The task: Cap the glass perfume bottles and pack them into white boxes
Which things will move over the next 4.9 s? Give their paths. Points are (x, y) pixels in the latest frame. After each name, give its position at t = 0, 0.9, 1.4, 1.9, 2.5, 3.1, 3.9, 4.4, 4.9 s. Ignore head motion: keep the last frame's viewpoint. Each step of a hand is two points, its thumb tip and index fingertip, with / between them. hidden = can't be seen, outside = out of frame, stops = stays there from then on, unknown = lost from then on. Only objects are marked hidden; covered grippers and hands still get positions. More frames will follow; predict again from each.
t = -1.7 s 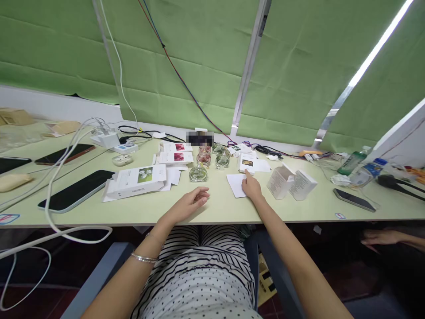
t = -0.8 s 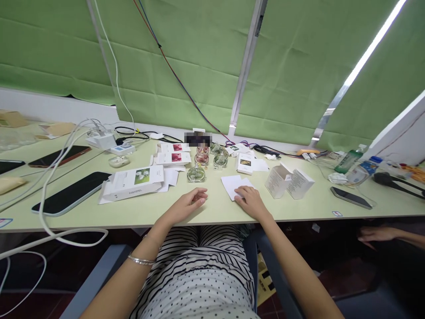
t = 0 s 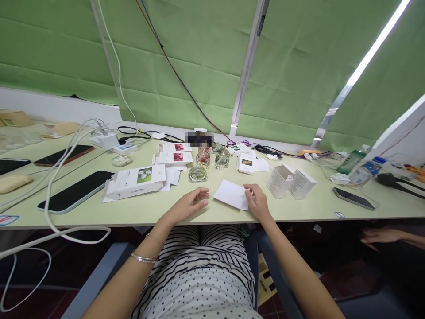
plain white cardboard insert: (232, 194) (219, 199) (214, 206) (217, 201) (216, 203) (224, 187) (213, 200) (208, 195) (214, 169)
white box with green flower picture: (280, 182) (280, 182) (280, 182) (280, 182) (280, 182) (280, 182) (280, 182) (249, 182) (233, 188)
left hand: (207, 201)/(209, 192) (205, 201)/(204, 199) (212, 219)/(211, 188) (212, 214)/(210, 188) (210, 217)/(211, 191) (210, 209)/(198, 175) (216, 222)/(213, 192) (218, 215)/(220, 192) (230, 182)/(211, 166)
right hand: (248, 190)/(242, 185) (225, 207)/(230, 184) (221, 222)/(221, 194) (224, 212)/(228, 187) (227, 216)/(226, 190) (232, 205)/(232, 186) (251, 191)/(265, 178) (251, 194)/(255, 187) (237, 203)/(235, 193)

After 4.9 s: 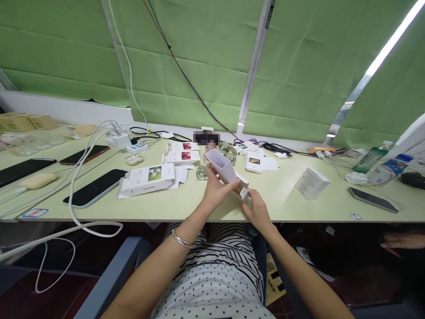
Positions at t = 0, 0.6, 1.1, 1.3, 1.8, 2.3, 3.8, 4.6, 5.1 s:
plain white cardboard insert: (221, 167) (241, 183) (227, 174) (230, 175) (240, 184) hidden hidden hidden hidden
white box with green flower picture: (240, 186) (246, 199) (239, 186) (241, 186) (243, 188) (245, 184) (233, 188) (249, 192) (290, 180)
left hand: (237, 180)/(218, 164) (247, 194)/(229, 167) (244, 189)/(224, 168) (246, 191)/(226, 169) (237, 186)/(241, 175) (245, 186)/(246, 177) (236, 199)/(227, 185) (252, 213)/(247, 192) (225, 207)/(227, 198)
right hand: (244, 201)/(243, 191) (243, 201)/(243, 187) (243, 202)/(242, 188) (242, 202)/(241, 189) (241, 202)/(243, 189) (243, 201)/(243, 190) (236, 209)/(235, 200) (245, 203)/(255, 184) (284, 190)/(303, 184)

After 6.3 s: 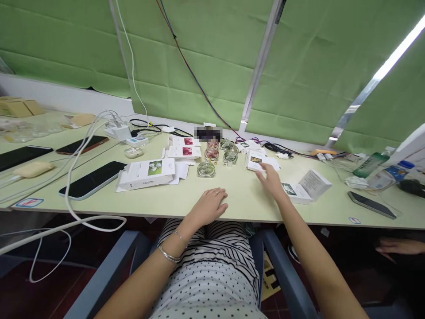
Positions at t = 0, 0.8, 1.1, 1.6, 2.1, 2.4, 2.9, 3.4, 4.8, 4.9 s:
pale green glass perfume bottle: (230, 157) (231, 186) (225, 190) (226, 190) (226, 189) (226, 191) stops
small spray nozzle: hidden hidden hidden hidden (231, 158) (230, 182) stops
clear perfume cap: hidden hidden hidden hidden hidden (233, 165) (233, 165) (233, 165) (233, 174) (236, 183)
left hand: (226, 205)/(228, 197) (224, 196)/(220, 179) (219, 193)/(221, 183) (219, 194)/(221, 183) (224, 193)/(221, 178) (223, 194)/(225, 184) stops
right hand: (257, 172)/(258, 164) (236, 183)/(234, 177) (233, 172)/(229, 171) (225, 166)/(225, 156) (231, 159)/(229, 157) (232, 182)/(231, 181) (232, 183)/(231, 183) (232, 186)/(229, 184) (235, 178)/(231, 177) (239, 185)/(235, 184)

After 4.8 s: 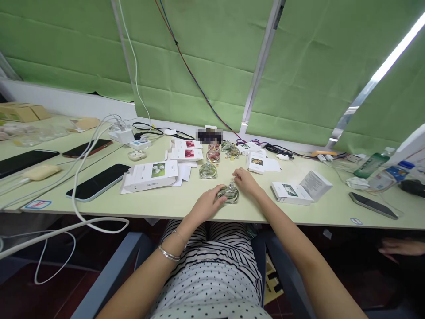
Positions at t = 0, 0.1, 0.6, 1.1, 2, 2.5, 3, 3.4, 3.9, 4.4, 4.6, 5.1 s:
white box with green flower picture: (291, 192) (291, 192) (291, 192) (291, 192) (259, 197) (241, 179) (237, 188) stops
pale green glass perfume bottle: (229, 194) (228, 195) (228, 195) (228, 195) (225, 197) (244, 201) (248, 172) (245, 176) hidden hidden hidden hidden
clear perfume cap: (234, 175) (238, 184) (232, 186) (231, 187) (224, 184) (236, 181) (252, 164) (250, 172) hidden hidden hidden hidden
left hand: (225, 198)/(226, 188) (225, 198)/(226, 188) (225, 198)/(227, 187) (225, 197)/(227, 186) (221, 196)/(222, 191) (235, 198)/(241, 191) (242, 172)/(244, 165) (239, 178)/(242, 173) (236, 180)/(239, 166) (235, 178)/(236, 181) (236, 176)/(235, 178) (232, 179)/(234, 178)
right hand: (237, 179)/(233, 178) (240, 186)/(236, 185) (231, 196)/(229, 180) (231, 199)/(229, 181) (267, 208)/(265, 194) (242, 194)/(239, 183) (242, 194)/(240, 183) (242, 194)/(240, 185) (242, 193)/(244, 180) (258, 177)/(253, 179) (254, 175)/(251, 173) (251, 184)/(246, 181)

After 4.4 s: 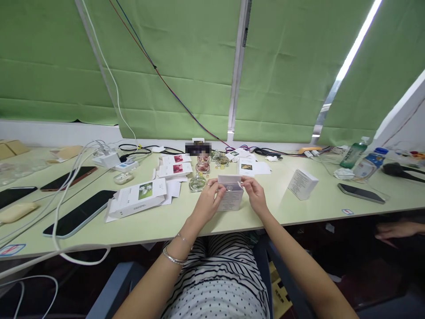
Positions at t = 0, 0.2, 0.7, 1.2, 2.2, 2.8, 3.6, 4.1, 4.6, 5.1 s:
white box with green flower picture: (230, 194) (229, 196) (229, 197) (230, 196) (289, 186) (289, 186) (286, 185) (286, 186) (289, 184) (294, 183)
left hand: (223, 188)/(225, 191) (224, 186)/(224, 188) (220, 189)/(224, 188) (219, 198)/(222, 185) (216, 212)/(217, 203) (216, 212)/(217, 204) (217, 212)/(217, 203) (216, 213)/(217, 204) (217, 213)/(219, 205) (217, 213)/(219, 207)
right hand: (246, 184)/(242, 186) (241, 182)/(240, 181) (240, 191)/(235, 190) (239, 192)/(233, 189) (292, 179)/(296, 171) (288, 171)/(285, 169) (282, 170)/(281, 173) (282, 181)/(282, 170) (294, 178)/(291, 173) (260, 172)/(258, 165)

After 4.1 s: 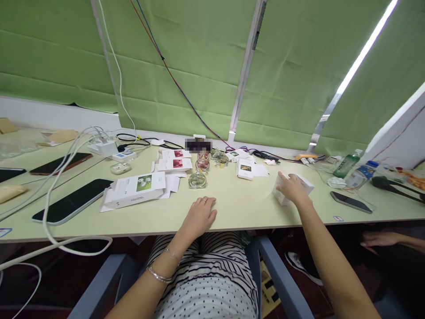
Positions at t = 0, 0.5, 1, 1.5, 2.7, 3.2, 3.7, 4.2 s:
white box with yellow flower picture: (246, 169) (246, 169) (246, 169) (243, 171) (241, 172) (241, 172) (232, 190) (225, 207)
left hand: (214, 210)/(215, 201) (214, 211)/(217, 203) (214, 210)/(217, 205) (214, 211)/(217, 206) (214, 211)/(216, 206) (215, 211)/(216, 206) (214, 211)/(216, 203) (220, 219)/(217, 197)
right hand: (279, 184)/(280, 173) (291, 182)/(289, 177) (259, 174)/(257, 166) (245, 176)/(244, 171) (245, 178)/(243, 172) (245, 177)/(243, 172) (249, 173)/(244, 173) (244, 205)/(237, 196)

